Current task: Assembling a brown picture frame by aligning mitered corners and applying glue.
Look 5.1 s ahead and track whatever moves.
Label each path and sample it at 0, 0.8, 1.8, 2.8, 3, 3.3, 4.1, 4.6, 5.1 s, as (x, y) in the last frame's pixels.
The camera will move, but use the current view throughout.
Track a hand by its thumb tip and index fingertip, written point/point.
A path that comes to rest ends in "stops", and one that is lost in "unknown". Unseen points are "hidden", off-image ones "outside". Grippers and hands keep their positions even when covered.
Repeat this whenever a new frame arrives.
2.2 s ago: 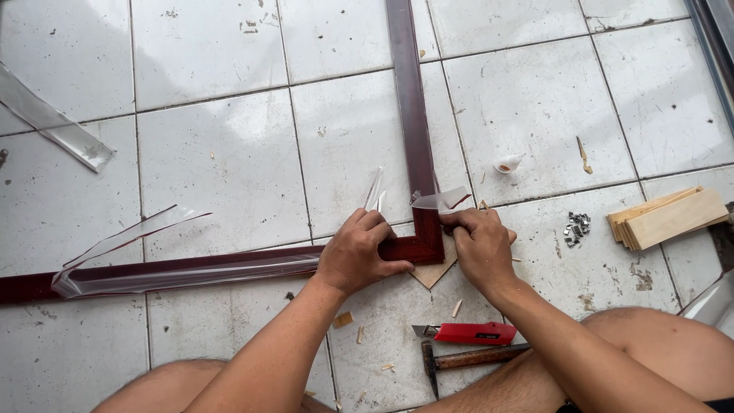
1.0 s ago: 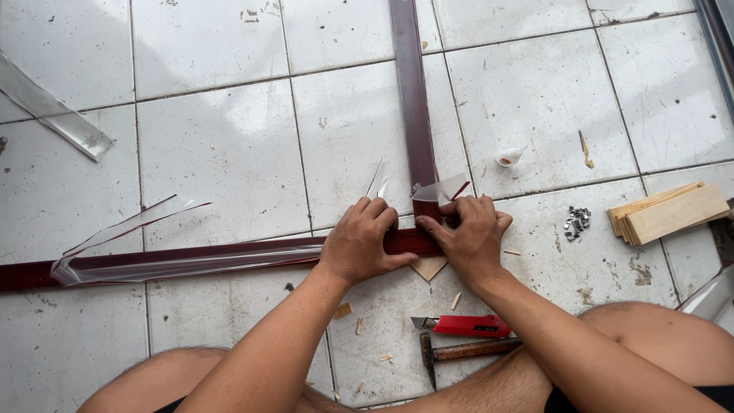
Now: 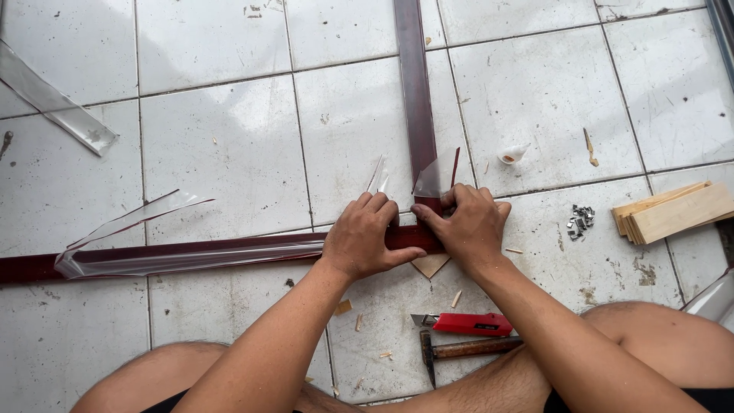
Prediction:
left hand: (420, 252)/(390, 227) (413, 223)/(388, 224) (423, 254)/(388, 225) (405, 213)/(389, 221) (406, 212)/(392, 220) (405, 208)/(390, 218) (407, 205)/(389, 220) (423, 213)/(390, 223) (423, 211)/(392, 225)
right hand: (413, 206)/(444, 210) (439, 192)/(448, 213) (427, 212)/(446, 210) (437, 190)/(448, 211) (431, 187)/(444, 206) (432, 184)/(445, 207) stops

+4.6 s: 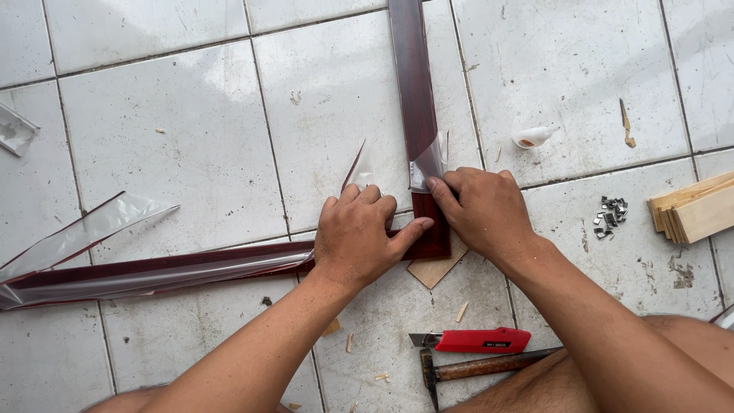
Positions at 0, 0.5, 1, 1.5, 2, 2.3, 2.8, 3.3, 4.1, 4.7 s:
left hand: (424, 221)/(384, 230) (423, 217)/(386, 230) (403, 195)/(385, 225) (399, 204)/(389, 217) (422, 222)/(389, 226) (422, 241)/(387, 230) (420, 239)/(388, 227) (439, 252)/(395, 226) (445, 240)/(402, 227) (433, 275)/(400, 222)
right hand: (431, 178)/(450, 205) (430, 178)/(449, 205) (432, 179)/(449, 206) (414, 202)/(451, 209) (426, 180)/(451, 202) (428, 182)/(449, 202) (428, 182)/(449, 202) (428, 181)/(450, 201) (427, 182)/(449, 201) (422, 199)/(451, 206)

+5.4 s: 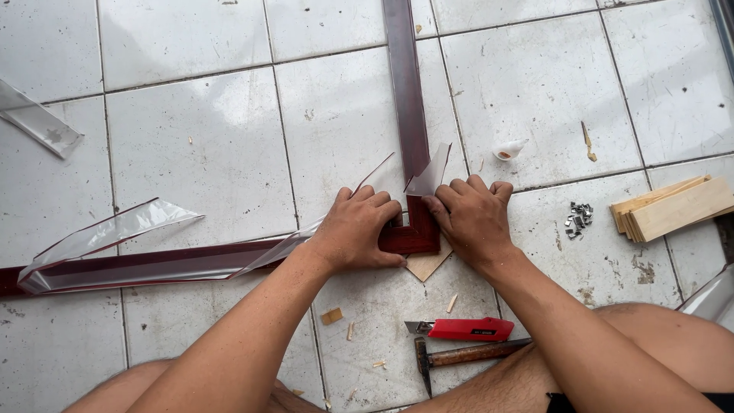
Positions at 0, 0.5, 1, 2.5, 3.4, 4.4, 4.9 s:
left hand: (403, 260)/(393, 222) (410, 257)/(397, 226) (398, 207)/(390, 204) (400, 190)/(385, 206) (400, 198)/(386, 205) stops
right hand: (423, 196)/(444, 206) (423, 190)/(439, 205) (435, 171)/(447, 199) (424, 171)/(434, 194) stops

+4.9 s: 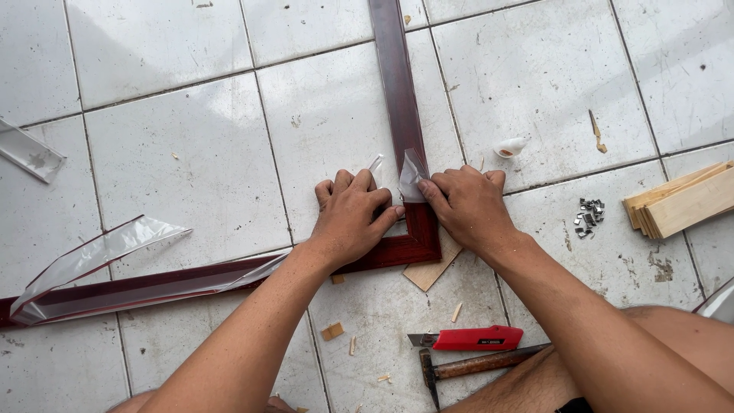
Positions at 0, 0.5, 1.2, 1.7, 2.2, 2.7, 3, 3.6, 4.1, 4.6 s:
dark brown picture frame: (423, 244) (422, 242) (423, 239) (423, 269) (423, 269) (426, 262) (422, 255) (416, 247) (416, 250) (417, 240)
small white glue bottle: (510, 148) (510, 148) (510, 148) (510, 148) (510, 148) (510, 148) (510, 148) (510, 148) (514, 170) (550, 215)
left hand: (397, 208)/(382, 216) (398, 209)/(382, 215) (396, 209)/(382, 212) (386, 301)/(391, 279) (391, 351)/(379, 328) (363, 298)/(352, 254) (367, 294)/(346, 253) (353, 235)/(377, 239) (358, 238)/(362, 231) (349, 245)/(353, 242)
right hand: (423, 180)/(433, 200) (423, 180)/(433, 198) (424, 181)/(434, 196) (460, 250)/(455, 245) (421, 299)/(453, 224) (439, 289)/(452, 261) (449, 279)/(464, 282) (481, 194)/(498, 168) (502, 176)/(508, 165) (540, 228)/(557, 204)

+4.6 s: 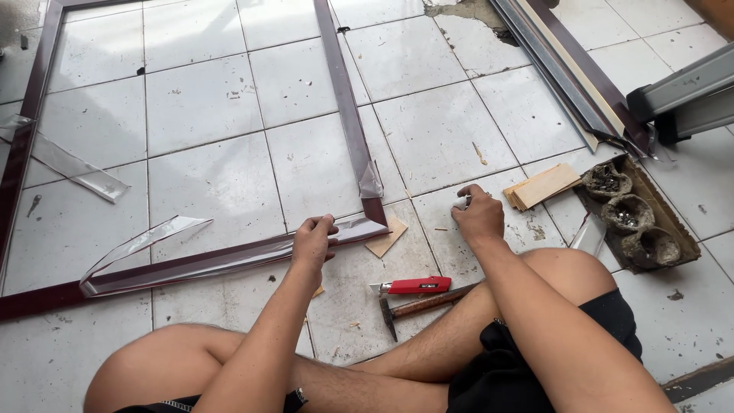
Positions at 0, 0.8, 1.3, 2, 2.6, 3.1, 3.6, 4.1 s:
dark brown picture frame: (375, 218) (380, 224) (373, 230) (340, 221) (249, 263) (312, 190) (324, 176) (292, 153)
left hand: (329, 218)/(332, 223) (251, 251)/(251, 259) (232, 237)/(218, 263) (230, 204)/(187, 223) (155, 209)/(116, 215) (130, 198)/(92, 189) (175, 131)/(157, 108) (230, 177)/(199, 166)
right hand: (458, 211)/(465, 196) (379, 183)/(392, 168) (353, 188)/(376, 158) (334, 173)/(344, 137) (356, 141)/(367, 116) (372, 158)/(359, 112) (374, 155)/(379, 132) (345, 147)/(349, 125)

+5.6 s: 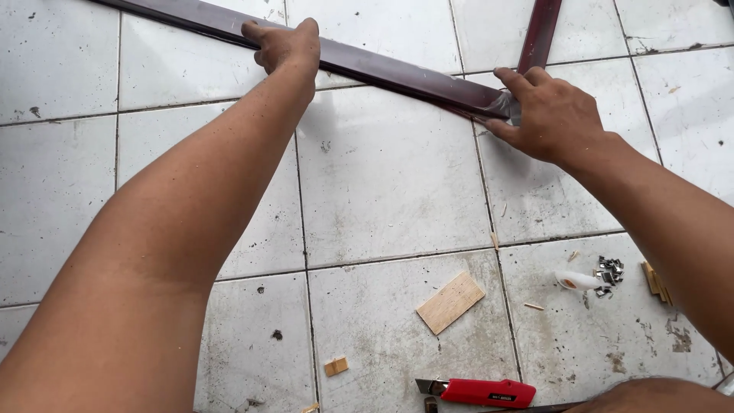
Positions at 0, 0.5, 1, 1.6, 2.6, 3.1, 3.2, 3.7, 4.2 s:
dark brown picture frame: (367, 67) (345, 126) (320, 160) (431, 17) (470, 20) (479, 27) (474, 42) (418, 151) (365, 244)
left hand: (302, 33)/(254, 22) (216, 54)/(165, 17) (185, 48)/(145, 16) (412, 58)/(398, 21) (403, 89)/(384, 44) (436, 64)/(422, 44) (437, 73)/(424, 53) (358, 179)/(356, 151) (278, 243)/(284, 217)
right hand: (488, 123)/(503, 66) (375, 159)/(403, 138) (226, 213)/(238, 185) (499, 41)/(498, 56) outside outside outside (548, 107)/(533, 101) (489, 252)/(478, 225)

